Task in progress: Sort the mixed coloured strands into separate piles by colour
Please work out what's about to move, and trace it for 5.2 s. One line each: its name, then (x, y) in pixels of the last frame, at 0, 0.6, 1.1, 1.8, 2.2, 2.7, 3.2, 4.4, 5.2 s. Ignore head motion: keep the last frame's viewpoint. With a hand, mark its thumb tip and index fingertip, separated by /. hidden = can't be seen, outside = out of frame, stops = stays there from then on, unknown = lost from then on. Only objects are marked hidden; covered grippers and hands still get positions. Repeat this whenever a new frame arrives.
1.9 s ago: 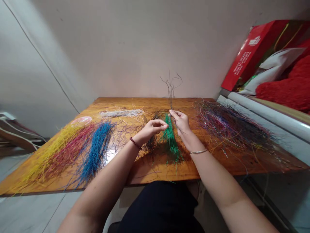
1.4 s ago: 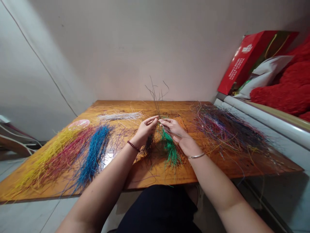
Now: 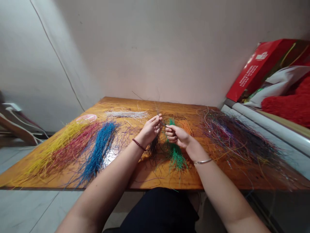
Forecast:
small bunch of grey strands: (160, 118) (159, 119) (160, 119) (173, 122) (168, 122) (162, 119) (164, 118) (167, 119) (164, 117)
left hand: (161, 118)/(160, 117) (151, 114)/(151, 113) (149, 113)/(149, 113) (170, 123)/(170, 128) (164, 118)/(164, 123) (154, 115)/(155, 118) (153, 114)/(154, 118) (160, 118)/(159, 122) (154, 114)/(154, 117)
right hand: (166, 126)/(172, 132) (171, 120)/(177, 127) (173, 119)/(180, 126) (176, 118)/(181, 123) (174, 118)/(180, 126) (171, 118)/(179, 127) (176, 115)/(182, 125) (179, 116)/(185, 124) (176, 119)/(181, 128)

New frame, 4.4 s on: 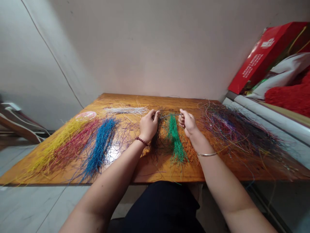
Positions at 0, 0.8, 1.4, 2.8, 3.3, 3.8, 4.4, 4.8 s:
left hand: (160, 113)/(159, 117) (153, 109)/(154, 112) (151, 107)/(151, 111) (162, 114)/(163, 119) (161, 113)/(162, 117) (159, 111)/(160, 115) (156, 109)/(157, 113) (154, 108)/(155, 112)
right hand: (180, 110)/(185, 118) (176, 114)/(182, 122) (175, 114)/(178, 122) (165, 117)/(168, 121) (169, 114)/(171, 120) (171, 116)/(173, 121) (175, 113)/(177, 118) (176, 112)/(178, 118)

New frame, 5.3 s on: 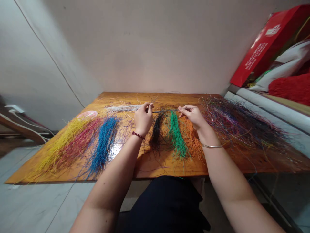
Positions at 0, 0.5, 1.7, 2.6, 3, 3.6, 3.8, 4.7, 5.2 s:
small bunch of grey strands: (165, 111) (165, 111) (165, 116) (167, 116) (171, 114) (171, 114) (171, 114) (170, 115) (172, 112)
left hand: (153, 104)/(154, 109) (151, 103)/(152, 108) (163, 111)/(164, 115) (161, 109)/(165, 113) (160, 108)/(163, 111) (166, 114)/(166, 118) (167, 114)/(166, 120) (166, 112)/(166, 116) (165, 109)/(166, 114)
right hand: (177, 107)/(180, 113) (178, 107)/(181, 112) (165, 118)/(164, 117) (167, 112)/(170, 122) (172, 107)/(177, 118) (172, 110)/(175, 120) (172, 111)/(174, 120) (171, 113)/(174, 121) (176, 107)/(176, 118)

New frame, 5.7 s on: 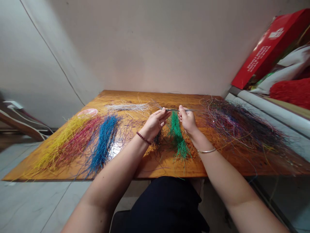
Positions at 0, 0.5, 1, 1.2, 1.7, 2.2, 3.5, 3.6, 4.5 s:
left hand: (166, 109)/(168, 112) (170, 111)/(167, 116) (171, 112)/(168, 118) (171, 112)/(168, 118) (172, 112)/(169, 119) (171, 113)/(169, 119) (166, 108)/(163, 114) stops
right hand: (181, 105)/(181, 116) (180, 105)/(183, 116) (175, 108)/(179, 119) (174, 109)/(177, 120) (174, 109)/(178, 120) (174, 110)/(177, 120) (181, 106)/(180, 118) stops

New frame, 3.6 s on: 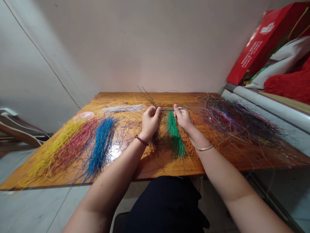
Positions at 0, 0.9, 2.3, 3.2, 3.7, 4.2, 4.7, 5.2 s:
small bunch of grey strands: (168, 110) (168, 109) (166, 108) (163, 108) (161, 107) (153, 108) (166, 112) (163, 114)
left hand: (161, 108)/(158, 114) (161, 108)/(158, 115) (156, 106)/(154, 112) (150, 105)/(150, 111) (148, 105)/(147, 112) (148, 107)/(150, 111) (161, 109)/(160, 115) (161, 111)/(161, 116)
right hand: (176, 105)/(176, 117) (178, 104)/(176, 116) (182, 102)/(180, 114) (187, 99)/(185, 112) (192, 99)/(187, 111) (162, 122)/(163, 112) (169, 109)/(168, 111) (166, 113)/(166, 114)

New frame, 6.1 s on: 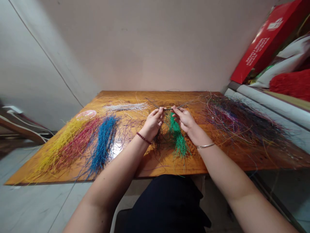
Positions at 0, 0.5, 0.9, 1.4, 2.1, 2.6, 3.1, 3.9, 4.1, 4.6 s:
small bunch of grey strands: (169, 108) (169, 107) (171, 106) (177, 106) (178, 107) (178, 107) (180, 106) (174, 107) stops
left hand: (163, 108)/(164, 110) (157, 105)/(159, 107) (156, 104)/(158, 106) (150, 105)/(150, 106) (168, 113)/(170, 112) (168, 113)/(169, 113) (171, 117)/(169, 120) (169, 111)/(167, 114) (169, 111)/(168, 114) (167, 109)/(166, 112)
right hand: (173, 107)/(173, 109) (175, 105)/(176, 108) (176, 105)/(177, 107) (177, 104)/(177, 109) (174, 106)/(176, 108) (175, 105)/(175, 109) (174, 105)/(175, 110) (175, 105)/(173, 108) (178, 104)/(175, 106) (181, 102)/(180, 104)

